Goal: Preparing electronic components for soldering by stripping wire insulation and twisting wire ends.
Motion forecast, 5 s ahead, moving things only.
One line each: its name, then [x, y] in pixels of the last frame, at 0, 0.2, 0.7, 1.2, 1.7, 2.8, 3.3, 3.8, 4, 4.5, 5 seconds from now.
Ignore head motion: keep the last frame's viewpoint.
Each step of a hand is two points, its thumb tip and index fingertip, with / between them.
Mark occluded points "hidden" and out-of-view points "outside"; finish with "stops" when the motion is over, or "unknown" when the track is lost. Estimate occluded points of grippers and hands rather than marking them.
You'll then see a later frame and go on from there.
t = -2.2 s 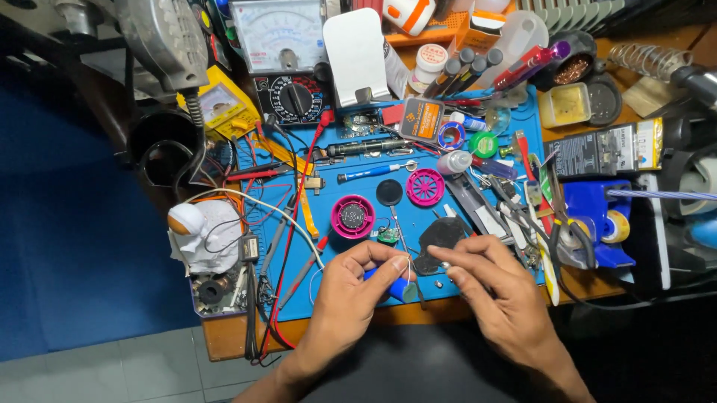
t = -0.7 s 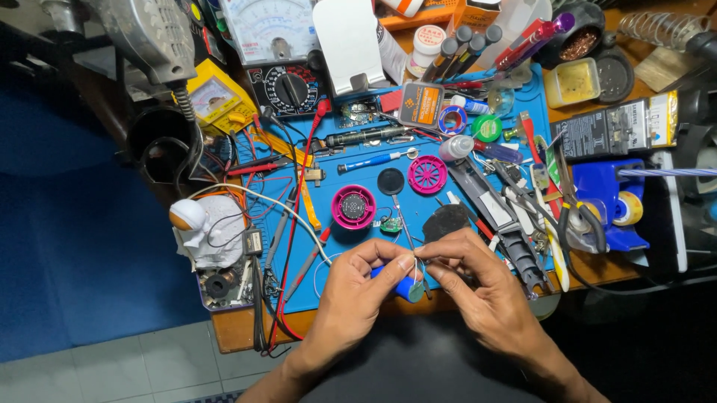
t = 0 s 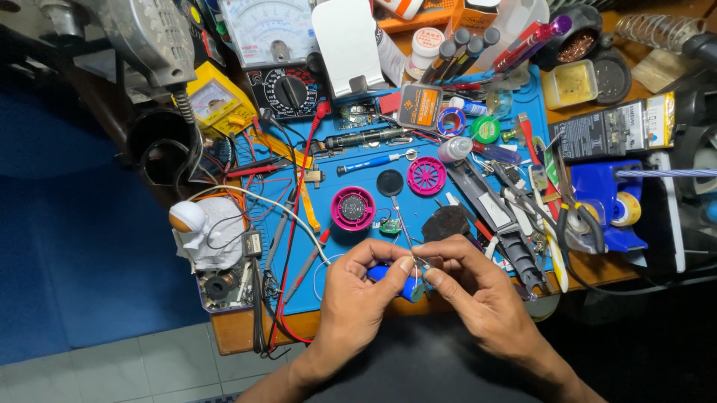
blue cylindrical battery with wire leads: [400, 282] [399, 282] [394, 282] [393, 282] [393, 284] [402, 293] [404, 296] [404, 296] [402, 296] [402, 299] [390, 286]
silver craft knife: [429, 270] [431, 269] [431, 271] [429, 272] [429, 274] [434, 276] [436, 281] [434, 282] [433, 283] [432, 285] [449, 273]
left hand: [408, 260]/[411, 261] [412, 264]/[414, 262] [412, 267]/[410, 263] [413, 266]/[406, 266] [415, 266]/[408, 264] [417, 265]/[418, 274] [420, 270]/[420, 278] [419, 270]/[419, 278] [422, 271]/[417, 280] [418, 275]/[418, 282] [416, 279]/[413, 275]
right hand: [432, 274]/[413, 252] [433, 273]/[417, 253] [432, 275]/[417, 258] [432, 277]/[417, 260] [431, 280]/[420, 261] [436, 282]/[421, 259] [438, 287]/[425, 268] [438, 286]/[427, 272] [437, 285]/[425, 275] [437, 288]/[421, 276] [448, 271]/[441, 255]

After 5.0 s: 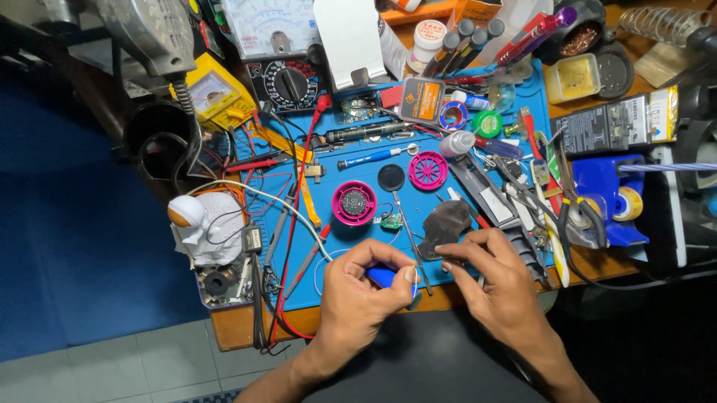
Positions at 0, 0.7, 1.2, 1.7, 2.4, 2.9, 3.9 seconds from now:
blue cylindrical battery with wire leads: [390, 280] [403, 291] [409, 294] [405, 299] [396, 309] [397, 316] [397, 319]
silver craft knife: [449, 268] [491, 286] [478, 295] [478, 308] [444, 334] [444, 339] [448, 322]
left hand: [416, 273]/[413, 269] [425, 278]/[422, 279] [439, 292]/[431, 289] [433, 302]/[432, 297] [416, 310]/[408, 308] [411, 316]/[403, 316] [414, 323]/[415, 323]
right hand: [448, 265]/[440, 249] [450, 286]/[467, 262] [438, 289]/[455, 260] [441, 300]/[449, 276] [418, 325]/[423, 284] [416, 322]/[419, 285] [425, 316]/[423, 290]

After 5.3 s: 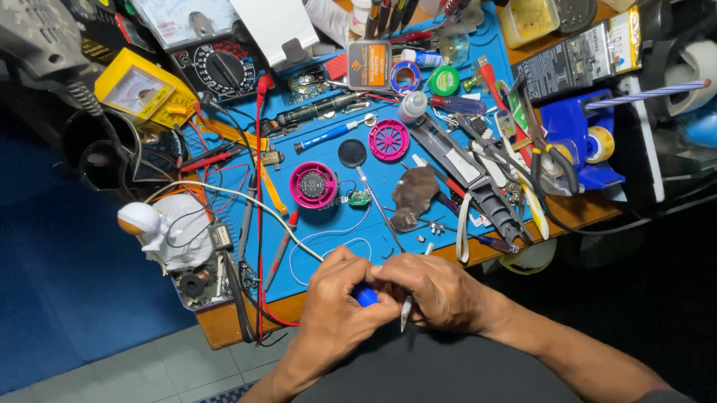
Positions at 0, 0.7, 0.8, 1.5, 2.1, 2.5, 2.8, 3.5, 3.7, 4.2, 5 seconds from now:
blue cylindrical battery with wire leads: [367, 297] [359, 298] [346, 303] [361, 287] [367, 292] [369, 291] [368, 290] [369, 291] [368, 288] [368, 288] [361, 281]
silver craft knife: [406, 310] [406, 307] [430, 285] [402, 263] [397, 271] [399, 270] [397, 267] [397, 266] [402, 263] [397, 270] [397, 264]
left hand: [382, 290]/[365, 299] [376, 292]/[361, 299] [367, 297]/[364, 300] [371, 257]/[377, 269] [377, 263]/[379, 279] [380, 264]/[382, 279] [380, 263]/[381, 278] [380, 269]/[379, 277] [378, 262]/[378, 273] [382, 265]/[380, 275] [378, 269]/[375, 275]
right hand: [384, 295]/[381, 269] [387, 291]/[375, 258] [412, 264]/[405, 236] [405, 263]/[381, 243] [398, 275]/[379, 259] [399, 275]/[385, 262] [400, 271]/[383, 262] [400, 271]/[384, 258] [404, 269]/[389, 242] [399, 276]/[380, 259] [398, 268]/[381, 259]

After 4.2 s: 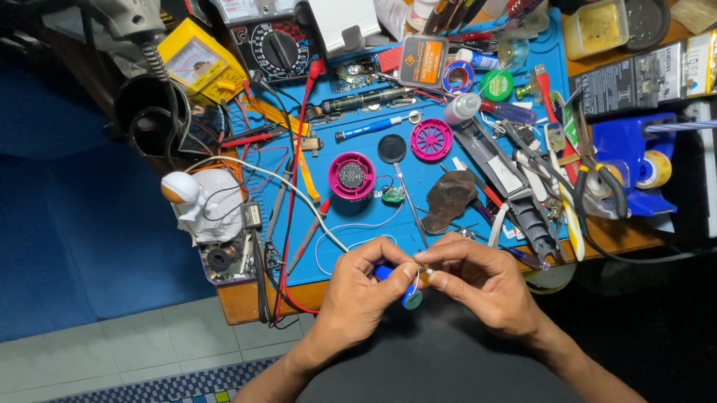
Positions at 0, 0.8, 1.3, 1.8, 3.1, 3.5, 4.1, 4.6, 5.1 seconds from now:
blue cylindrical battery with wire leads: [400, 287] [393, 278] [391, 275] [391, 277] [390, 277] [394, 280] [396, 284] [402, 279] [407, 285]
silver craft knife: [432, 272] [432, 266] [431, 265] [428, 266] [430, 267] [429, 268] [430, 266] [483, 251] [479, 285]
left hand: [417, 265]/[413, 275] [412, 269]/[408, 275] [410, 271]/[408, 272] [413, 270]/[407, 269] [409, 257]/[404, 266] [416, 261]/[408, 269] [417, 263]/[411, 267] [424, 274]/[420, 274] [431, 285]/[424, 287]
right hand: [433, 278]/[417, 259] [432, 271]/[416, 259] [433, 273]/[417, 254] [431, 275]/[418, 256] [435, 273]/[421, 251] [431, 274]/[422, 259] [434, 274]/[421, 260] [454, 273]/[457, 240] [439, 278]/[434, 260]

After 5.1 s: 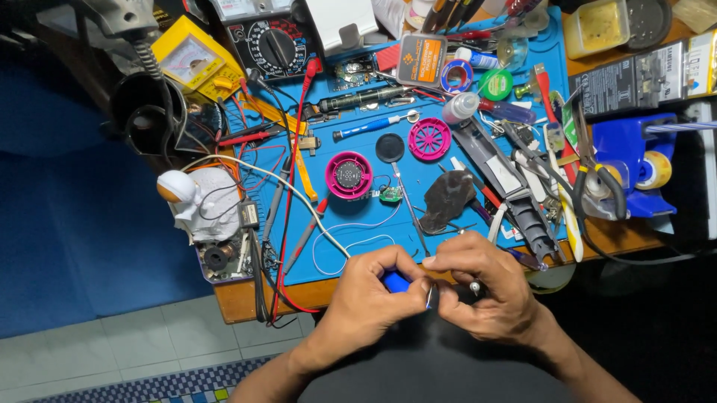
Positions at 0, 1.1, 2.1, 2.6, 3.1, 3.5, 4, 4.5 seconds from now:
blue cylindrical battery with wire leads: [403, 287] [395, 288] [399, 277] [395, 264] [387, 217] [378, 211] [379, 214] [368, 163]
silver craft knife: [475, 288] [485, 281] [502, 277] [479, 271] [475, 198] [487, 228] [472, 236] [515, 191]
left hand: [428, 287]/[421, 289] [415, 268]/[408, 279] [422, 263]/[415, 270] [421, 252]/[412, 259] [415, 197]/[406, 206] [406, 185]/[398, 195] [411, 200]/[402, 206] [402, 139]/[391, 147]
right hand: [435, 280]/[430, 262] [455, 268]/[449, 243] [444, 261]/[452, 243] [433, 253]/[436, 243] [440, 189]/[432, 205] [417, 209]/[427, 180] [420, 204]/[419, 192] [441, 166]/[452, 126]

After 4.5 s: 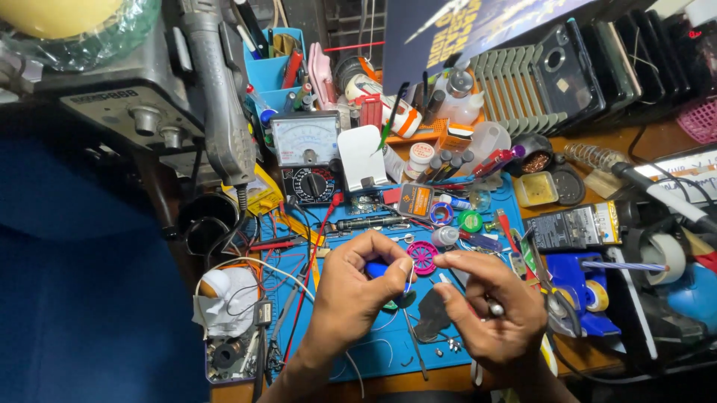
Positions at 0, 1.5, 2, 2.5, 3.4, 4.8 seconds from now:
blue cylindrical battery with wire leads: [388, 279] [407, 301] [415, 304] [408, 301] [408, 304] [409, 311]
silver craft knife: [494, 308] [501, 333] [494, 299] [496, 339] [495, 330] [500, 326]
left hand: [413, 263]/[405, 268] [433, 291]/[425, 294] [441, 300]/[436, 300] [432, 291]/[425, 294] [427, 288]/[425, 293] [428, 300]/[422, 305]
right hand: [441, 285]/[448, 260] [441, 301]/[455, 285] [457, 289]/[453, 306] [445, 299]/[452, 285] [442, 298]/[448, 281] [472, 303]/[450, 289]

